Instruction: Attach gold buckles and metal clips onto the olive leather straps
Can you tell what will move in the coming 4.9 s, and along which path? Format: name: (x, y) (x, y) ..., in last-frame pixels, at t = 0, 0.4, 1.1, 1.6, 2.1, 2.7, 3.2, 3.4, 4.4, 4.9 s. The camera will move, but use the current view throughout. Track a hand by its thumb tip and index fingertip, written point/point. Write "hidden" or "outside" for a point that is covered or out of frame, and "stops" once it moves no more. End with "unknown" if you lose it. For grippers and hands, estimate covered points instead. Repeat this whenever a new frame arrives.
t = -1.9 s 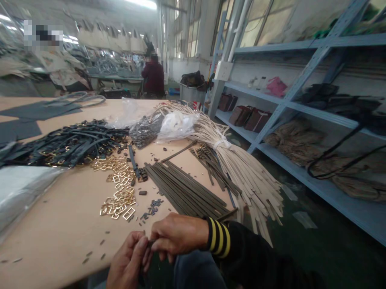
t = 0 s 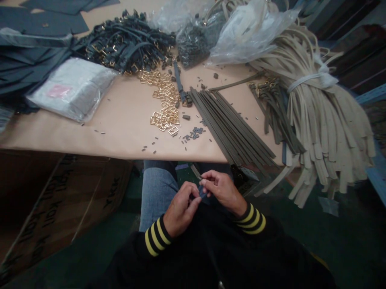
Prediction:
olive leather strap: (199, 177) (194, 185) (198, 187) (201, 172) (199, 169) (199, 168) (201, 168) (201, 169) (208, 167) (206, 173)
olive keeper loop: (186, 117) (186, 117) (186, 117) (186, 117) (186, 117) hidden hidden hidden (204, 164) hidden
left hand: (195, 196)/(197, 198) (188, 176)/(189, 178) (185, 175)/(184, 179) (185, 139)/(189, 138) (190, 100)/(190, 102) (196, 75)/(199, 73) (187, 101)/(191, 102) (186, 97)/(187, 99) (208, 167)/(204, 165) (203, 83)/(204, 75)
right hand: (199, 181)/(201, 180) (196, 188)/(196, 187) (198, 184)/(195, 190) (200, 171)/(201, 182) (199, 170)/(199, 179) (199, 168)/(200, 177) (200, 167)/(201, 177) (200, 169)/(200, 178) (208, 170)/(212, 183) (209, 174)/(212, 186)

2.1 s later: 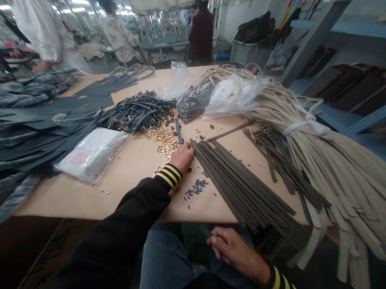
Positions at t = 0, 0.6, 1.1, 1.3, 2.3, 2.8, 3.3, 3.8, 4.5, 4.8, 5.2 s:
olive leather strap: (209, 234) (209, 232) (211, 232) (211, 233) (217, 239) (217, 244) (216, 235) (221, 238) (220, 261) (216, 253) (208, 245)
olive keeper loop: (189, 169) hidden hidden hidden (213, 234) hidden hidden hidden hidden hidden hidden
olive keeper loop: hidden hidden hidden hidden (192, 158) (192, 158) (194, 158) (206, 237) (213, 263) (210, 254) (206, 246)
left hand: (193, 153)/(193, 153) (196, 137)/(198, 134) (190, 154)/(194, 154) (189, 152)/(190, 153) (217, 242)/(212, 236) (202, 144)/(203, 136) (194, 163)/(197, 162) (208, 239)/(202, 235) (220, 263)/(207, 251) (217, 254)/(212, 255) (200, 230)/(199, 239)
right hand: (208, 237)/(210, 248) (208, 233)/(211, 245) (209, 231)/(212, 245) (210, 236)/(212, 247) (218, 246)/(225, 267) (220, 248)/(227, 267) (219, 237)/(224, 253) (225, 246)/(232, 266) (219, 265)/(224, 286) (212, 257)/(211, 255) (212, 245)/(215, 260)

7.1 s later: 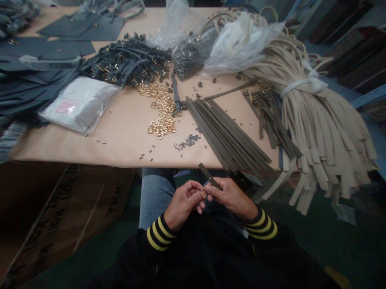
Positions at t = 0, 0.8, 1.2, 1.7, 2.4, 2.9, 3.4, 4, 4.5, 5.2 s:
olive leather strap: (213, 182) (207, 191) (207, 195) (210, 199) (204, 193) (200, 193) (200, 193) (194, 188) (194, 186) (196, 189)
gold buckle: (204, 194) (199, 191) (197, 194) (201, 197) (204, 194) (202, 196) (203, 193) (200, 194) (198, 187) (205, 191)
left hand: (207, 191)/(204, 191) (200, 189)/(201, 194) (197, 188)/(197, 188) (200, 192)/(202, 190) (206, 191)/(202, 193) (201, 188)/(200, 195) (202, 190)/(200, 195) (200, 188)/(197, 192) (197, 190)/(200, 185) (191, 192)/(202, 186)
right hand: (205, 187)/(210, 197) (210, 192)/(211, 199) (212, 197)/(213, 205) (213, 200)/(210, 206) (203, 193)/(207, 193) (205, 195)/(202, 196) (203, 193)/(202, 194) (199, 192)/(202, 194) (198, 188)/(204, 192) (202, 191)/(205, 191)

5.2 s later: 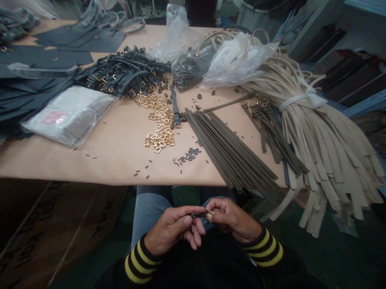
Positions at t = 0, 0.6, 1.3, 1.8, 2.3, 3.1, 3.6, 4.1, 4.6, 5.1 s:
olive leather strap: (200, 214) (199, 224) (209, 219) (211, 223) (210, 228) (208, 227) (213, 232) (213, 233) (205, 225) (192, 206)
gold buckle: (209, 216) (204, 224) (204, 224) (203, 225) (203, 228) (203, 228) (204, 236) (200, 236) (190, 223) (180, 213)
left hand: (193, 219)/(206, 210) (200, 222)/(199, 224) (205, 226)/(201, 226) (204, 225)/(200, 216) (205, 229)/(201, 222) (203, 223)/(199, 228) (205, 236)/(202, 229) (200, 231)/(192, 226) (199, 224)/(196, 227) (189, 210)/(188, 215)
right hand: (207, 216)/(209, 215) (201, 224)/(204, 224) (204, 223)/(205, 224) (207, 227)/(203, 230) (206, 231)/(204, 231) (205, 230)/(206, 231) (208, 240)/(208, 242) (211, 236)/(212, 241) (205, 228)/(201, 230) (192, 194)/(188, 196)

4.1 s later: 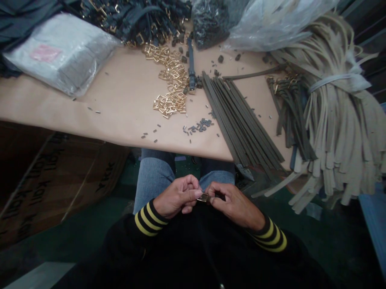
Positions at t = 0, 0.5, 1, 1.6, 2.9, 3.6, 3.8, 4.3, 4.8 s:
olive leather strap: (215, 196) (207, 190) (197, 172) (205, 174) (203, 187) (214, 181) (211, 171) (210, 192) (206, 184)
gold buckle: (203, 197) (193, 186) (183, 177) (183, 173) (199, 190) (202, 186) (199, 190) (196, 195) (191, 185)
small dark keeper loop: hidden hidden (192, 74) (194, 85) (206, 182) (210, 186) (209, 187) (208, 193) hidden
left hand: (206, 192)/(196, 188) (202, 188)/(197, 190) (193, 175)/(190, 181) (193, 170)/(189, 176) (201, 180)/(200, 188) (205, 190)/(208, 181) (204, 191)/(206, 189) (203, 196)/(203, 195) (197, 182)/(196, 186)
right hand: (212, 199)/(212, 202) (206, 192)/(202, 193) (199, 161)/(195, 163) (197, 86)/(196, 85) (203, 186)/(207, 183) (209, 186)/(208, 185) (210, 189)/(209, 187) (213, 193)/(209, 193) (210, 182)/(205, 181)

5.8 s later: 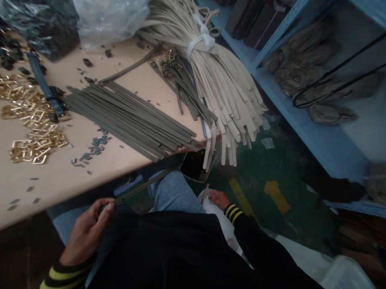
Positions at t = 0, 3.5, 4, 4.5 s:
right hand: (207, 195)/(206, 196) (44, 100)/(43, 99) (57, 73)/(59, 70) (88, 59)/(91, 63)

